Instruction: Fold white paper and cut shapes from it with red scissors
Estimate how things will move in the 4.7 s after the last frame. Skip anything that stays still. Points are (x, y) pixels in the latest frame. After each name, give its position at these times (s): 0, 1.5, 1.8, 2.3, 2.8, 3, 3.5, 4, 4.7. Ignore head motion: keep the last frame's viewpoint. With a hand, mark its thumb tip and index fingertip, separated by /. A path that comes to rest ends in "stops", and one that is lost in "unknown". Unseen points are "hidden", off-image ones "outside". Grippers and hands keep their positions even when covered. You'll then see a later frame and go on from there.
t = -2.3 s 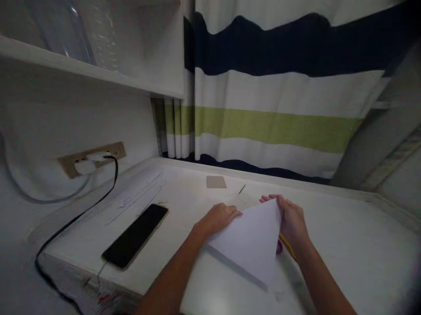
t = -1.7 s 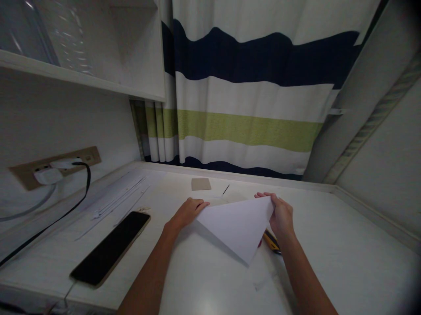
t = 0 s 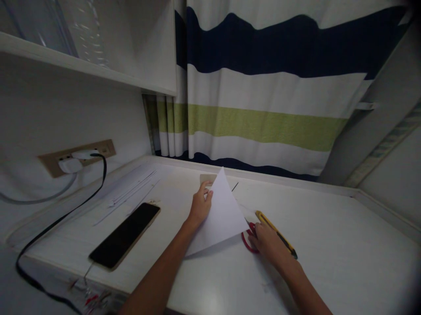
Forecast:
folded white paper triangle: (219, 217) (213, 197) (207, 196) (224, 211) (252, 191) (240, 191) (220, 188) (211, 186) (209, 187)
red-handled scissors: (251, 232) (261, 216) (248, 221) (259, 215) (290, 198) (285, 203) (270, 211) (255, 219) (251, 221)
left hand: (212, 192)/(214, 184) (205, 191)/(206, 175) (198, 189)/(202, 174) (215, 197)/(223, 184) (266, 234)/(270, 240) (246, 205)/(255, 213) (233, 200)/(235, 208) stops
right hand: (252, 236)/(254, 236) (252, 224)/(251, 208) (261, 229)/(242, 230) (244, 222)/(249, 219) (268, 200)/(273, 199) (262, 204)/(267, 203) unknown

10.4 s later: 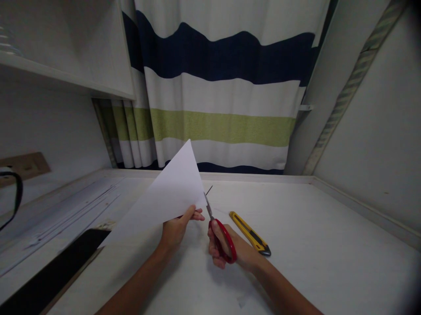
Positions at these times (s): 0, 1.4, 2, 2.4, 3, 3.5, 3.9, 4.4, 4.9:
folded white paper triangle: (168, 195) (167, 192) (167, 192) (162, 189) (162, 188) stops
red-handled scissors: (213, 223) (213, 223) (213, 223) (214, 222) (215, 222) (218, 217) (219, 217) (225, 212) (234, 212)
right hand: (215, 223)/(213, 244) (213, 224)/(211, 246) (213, 224)/(210, 242) (210, 235)/(213, 238) (207, 234)/(213, 231) (212, 222)/(212, 218) (213, 227)/(218, 222) (216, 219)/(220, 216) (222, 211)/(223, 214)

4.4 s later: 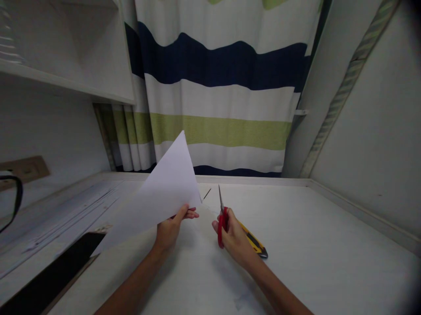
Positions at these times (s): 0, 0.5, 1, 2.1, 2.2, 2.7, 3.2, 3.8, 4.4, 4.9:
folded white paper triangle: (163, 192) (164, 192) (163, 192) (203, 200) (205, 200) (205, 200) (201, 197) (207, 199) (204, 200) (199, 196)
red-handled scissors: (222, 215) (230, 215) (232, 217) (223, 233) (223, 234) (223, 231) (223, 228) (229, 219) (234, 210) (225, 211)
left hand: (189, 206)/(194, 216) (189, 206)/(194, 216) (189, 207)/(195, 216) (212, 229)/(219, 222) (213, 229)/(218, 220) (212, 230)/(213, 225) (211, 227)/(213, 220) (212, 232)/(211, 224) (210, 232)/(211, 224) (208, 222)/(212, 217)
right hand: (213, 222)/(217, 219) (219, 214)/(220, 217) (218, 214)/(221, 225) (221, 225)/(216, 221) (222, 224)/(217, 224) (222, 216)/(218, 223) (219, 214)/(215, 222) (218, 221)/(214, 225) (223, 221)/(218, 225) (215, 222)/(212, 218)

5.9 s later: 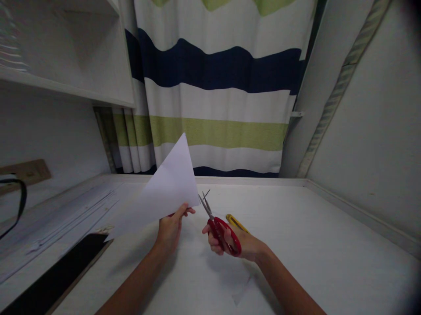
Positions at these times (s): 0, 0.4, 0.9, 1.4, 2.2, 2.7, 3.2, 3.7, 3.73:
folded white paper triangle: (165, 190) (167, 189) (169, 190) (174, 191) (177, 202) stops
left hand: (188, 205)/(189, 209) (188, 205)/(188, 207) (188, 206)/(188, 209) (191, 207)/(191, 212) (202, 216)/(202, 233) (203, 217)/(205, 227) (204, 216)/(206, 231) (204, 217)/(205, 237) (204, 217)/(205, 237)
right hand: (226, 231)/(209, 235) (227, 228)/(210, 235) (227, 228)/(212, 238) (225, 228)/(213, 240) (224, 223)/(207, 228) stops

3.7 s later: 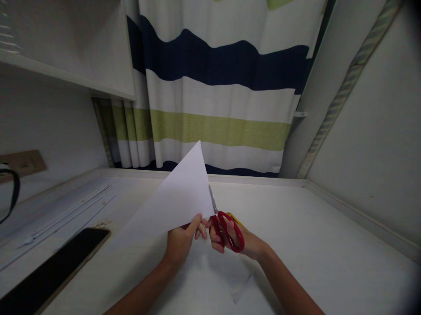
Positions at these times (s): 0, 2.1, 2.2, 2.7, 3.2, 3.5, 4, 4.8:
folded white paper triangle: (178, 200) (177, 203) (177, 203) (175, 205) stops
right hand: (228, 221)/(209, 230) (219, 218)/(210, 239) (219, 218)/(209, 238) (217, 218)/(212, 239) stops

